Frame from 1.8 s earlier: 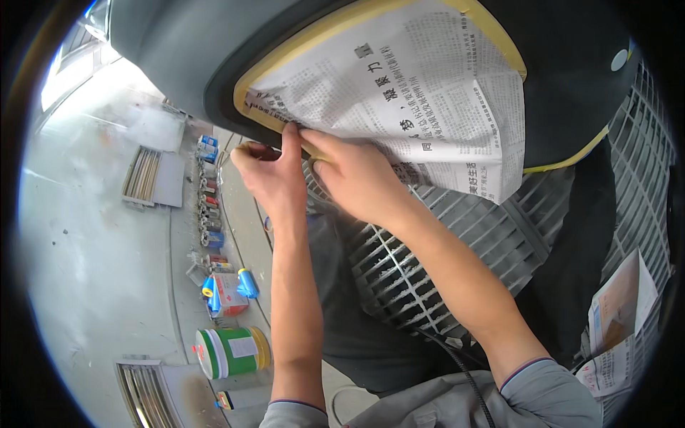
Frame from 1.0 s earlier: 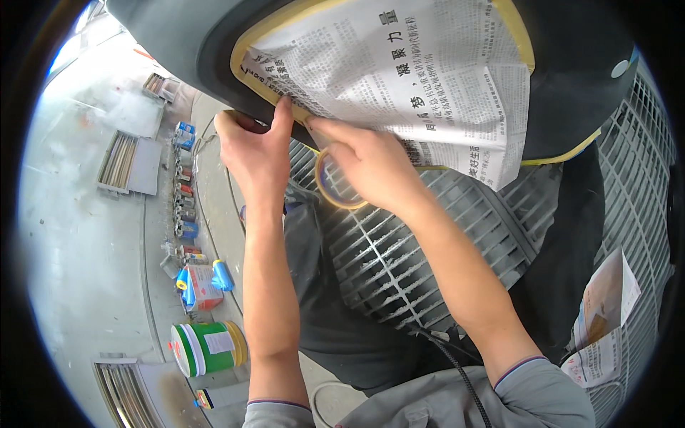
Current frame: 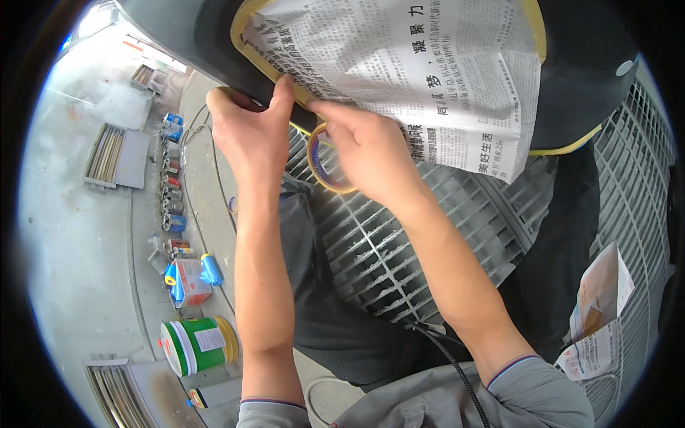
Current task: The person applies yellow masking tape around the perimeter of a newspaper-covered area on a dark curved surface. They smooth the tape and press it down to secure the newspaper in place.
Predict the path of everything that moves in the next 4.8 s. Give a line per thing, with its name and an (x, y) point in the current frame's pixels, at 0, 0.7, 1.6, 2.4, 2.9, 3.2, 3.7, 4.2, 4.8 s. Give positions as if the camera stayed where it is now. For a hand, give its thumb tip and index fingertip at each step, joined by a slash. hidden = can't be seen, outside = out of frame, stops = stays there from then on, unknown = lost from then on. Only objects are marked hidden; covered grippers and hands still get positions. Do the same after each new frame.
yellow masking tape roll: (334, 158) (337, 158) (338, 163) (357, 234) (352, 231) (355, 226) (349, 196) (334, 181) (284, 160)
short piece of yellow tape: hidden hidden hidden hidden hidden hidden hidden (318, 173) (250, 65)
left hand: (288, 76)/(248, 106) (283, 78)/(244, 106) (301, 94)/(261, 110) (303, 104)/(269, 120) (285, 82)/(250, 107) (258, 65)/(223, 97) (270, 112)/(288, 132) (301, 172)/(296, 169) (226, 65)/(224, 60)
right hand: (335, 122)/(318, 101) (331, 124)/(310, 108) (316, 115)/(319, 129) (348, 199)/(342, 209) (346, 210)/(339, 215) (354, 213)/(345, 217) (349, 213)/(332, 169) (345, 184)/(333, 158) (295, 132)/(279, 106)

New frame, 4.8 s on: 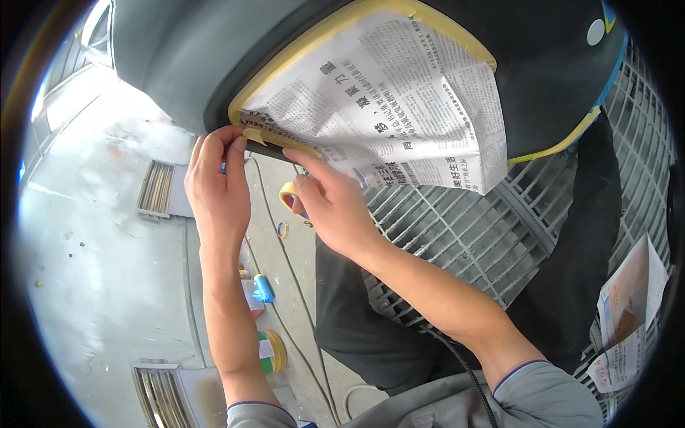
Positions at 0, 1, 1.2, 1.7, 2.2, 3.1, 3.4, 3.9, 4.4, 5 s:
yellow masking tape roll: (294, 200) (259, 187) (258, 187) (263, 196) (265, 193) (262, 189) (277, 193) (397, 237) (567, 110) (263, 94)
short piece of yellow tape: (255, 136) (242, 128) (237, 124) (237, 122) (237, 122) hidden hidden hidden hidden hidden
left hand: (238, 140)/(236, 135) (234, 134)/(237, 124) (229, 143)/(228, 123) (240, 127)/(210, 142) (241, 120)/(209, 142) (236, 132)/(222, 146) (242, 120)/(220, 145) (283, 136)/(268, 160) (374, 202)/(375, 195) (343, 170)/(331, 165)
right hand: (298, 179)/(287, 158) (264, 172)/(255, 131) (263, 178)/(255, 135) (265, 175)/(253, 133) (271, 172)/(255, 130) (261, 170)/(252, 119) (279, 179)/(268, 137) (392, 252)/(376, 212) (527, 120)/(518, 96) (309, 151)/(252, 167)

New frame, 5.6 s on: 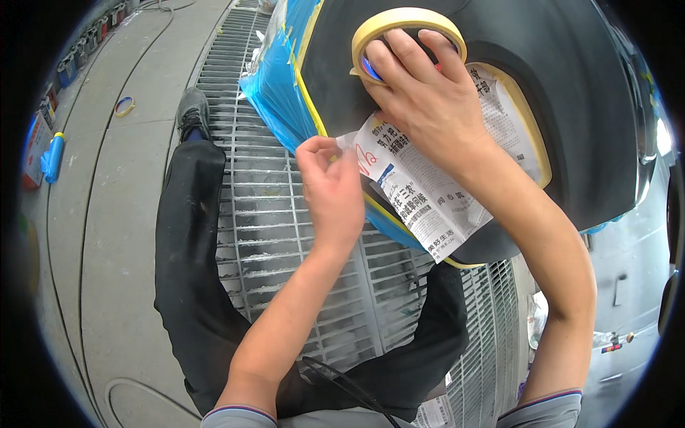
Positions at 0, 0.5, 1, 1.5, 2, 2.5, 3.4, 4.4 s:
yellow masking tape roll: (409, 48) (409, 48) (400, 49) (400, 50) (400, 51) (462, 91) (450, 266) (531, 245)
newspaper masking sheet: (444, 166) (447, 167) (450, 162) (452, 161) (452, 161) (451, 167) (415, 156) (423, 159)
left hand: (352, 151)/(337, 143) (374, 155)/(358, 151) (368, 145)/(360, 136) (382, 132)/(395, 137) (384, 146)/(401, 157) (350, 143)/(338, 145) (357, 200)/(362, 206) (440, 258)/(437, 252)
right hand: (391, 91)/(388, 78) (393, 108)/(369, 68) (389, 107)/(364, 66) (388, 94)/(384, 76) (391, 99)/(371, 65) (418, 140)/(402, 107) (463, 229)/(450, 230) (490, 209)/(517, 217)

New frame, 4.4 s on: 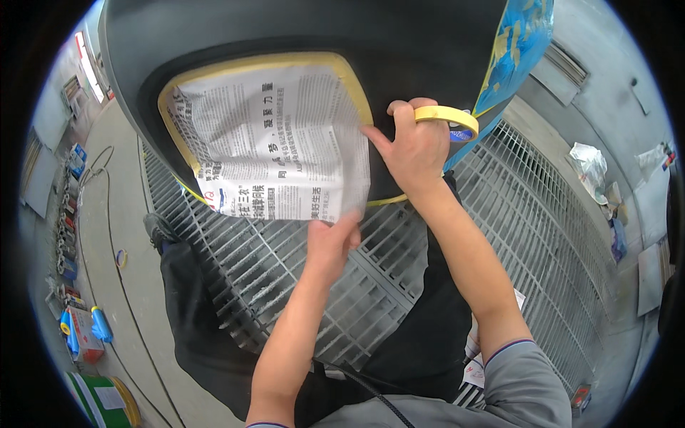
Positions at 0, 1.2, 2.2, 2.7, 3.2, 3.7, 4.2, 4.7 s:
yellow masking tape roll: (446, 124) (438, 136) (419, 168) (418, 171) (417, 170) (416, 171) (396, 177) (395, 179)
newspaper masking sheet: (276, 144) (262, 134) (261, 127) (260, 134) (260, 135) (262, 136) stops
left hand: (355, 210)/(353, 206) (296, 195)/(294, 176) (288, 180)/(282, 167) (280, 178)/(271, 170) (287, 182)/(291, 172) (300, 165)/(284, 159) (301, 158)/(282, 154) (282, 165)/(267, 162)
right hand: (366, 130)/(395, 113) (380, 137)/(381, 128) (384, 156)/(366, 132) (383, 157)/(364, 130) (377, 159)/(366, 133) (380, 161)/(363, 131) (353, 171)/(338, 148) (350, 174)/(339, 146)

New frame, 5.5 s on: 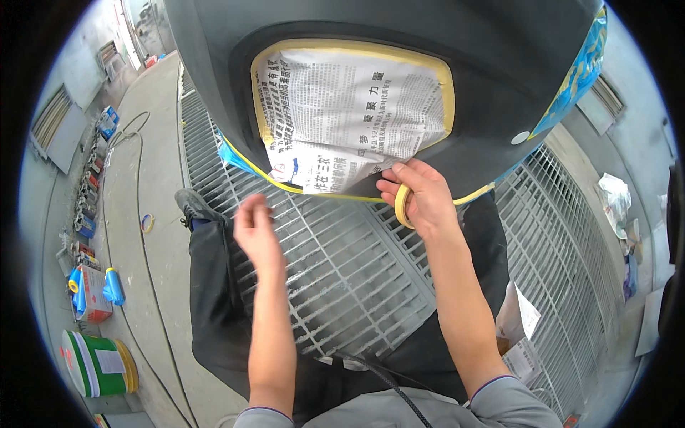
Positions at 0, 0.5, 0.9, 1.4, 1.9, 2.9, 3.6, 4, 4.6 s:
yellow masking tape roll: (406, 207) (402, 206) (396, 201) (395, 196) (388, 192) (395, 197) (404, 186) (434, 177) (401, 155)
newspaper masking sheet: (348, 118) (350, 117) (346, 110) (355, 107) (353, 105) (354, 107) (354, 99) stops
left hand: (285, 197)/(290, 193) (282, 151)/(283, 159) (276, 140)/(284, 138) (276, 135)/(294, 133) (267, 150)/(275, 147) (319, 158)/(325, 163) (295, 138)/(292, 138) (292, 138)/(279, 146) (295, 140)/(278, 147)
right hand: (396, 164)/(390, 165) (396, 161)/(388, 167) (406, 161)/(394, 156) (403, 158)/(394, 149) (397, 154)/(395, 142) (393, 154)/(387, 153) (393, 149)/(392, 157) (390, 148)/(398, 162) (354, 159)/(342, 147)

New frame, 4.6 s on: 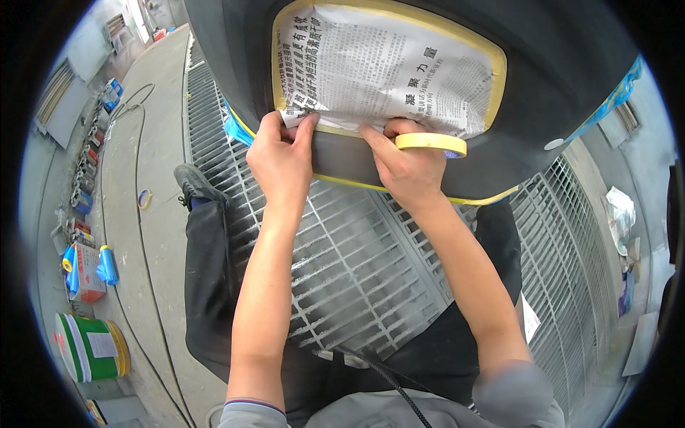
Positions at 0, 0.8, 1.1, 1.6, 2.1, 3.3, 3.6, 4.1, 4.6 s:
yellow masking tape roll: (431, 146) (430, 155) (432, 159) (437, 161) (459, 175) (341, 186) (410, 215) (410, 191) (406, 191)
left hand: (311, 118)/(291, 124) (288, 123)/(280, 125) (290, 119)/(282, 128) (333, 165)/(332, 128) (317, 157)/(319, 125) (308, 165)/(306, 158) (309, 158)/(308, 156) stops
right hand: (377, 145)/(366, 130) (371, 158)/(359, 132) (371, 158)/(360, 130) (380, 163)/(369, 132) (409, 169)/(400, 141) (325, 227)/(319, 214) (429, 172)/(431, 170) (429, 142)/(429, 157) (428, 139)/(429, 155)

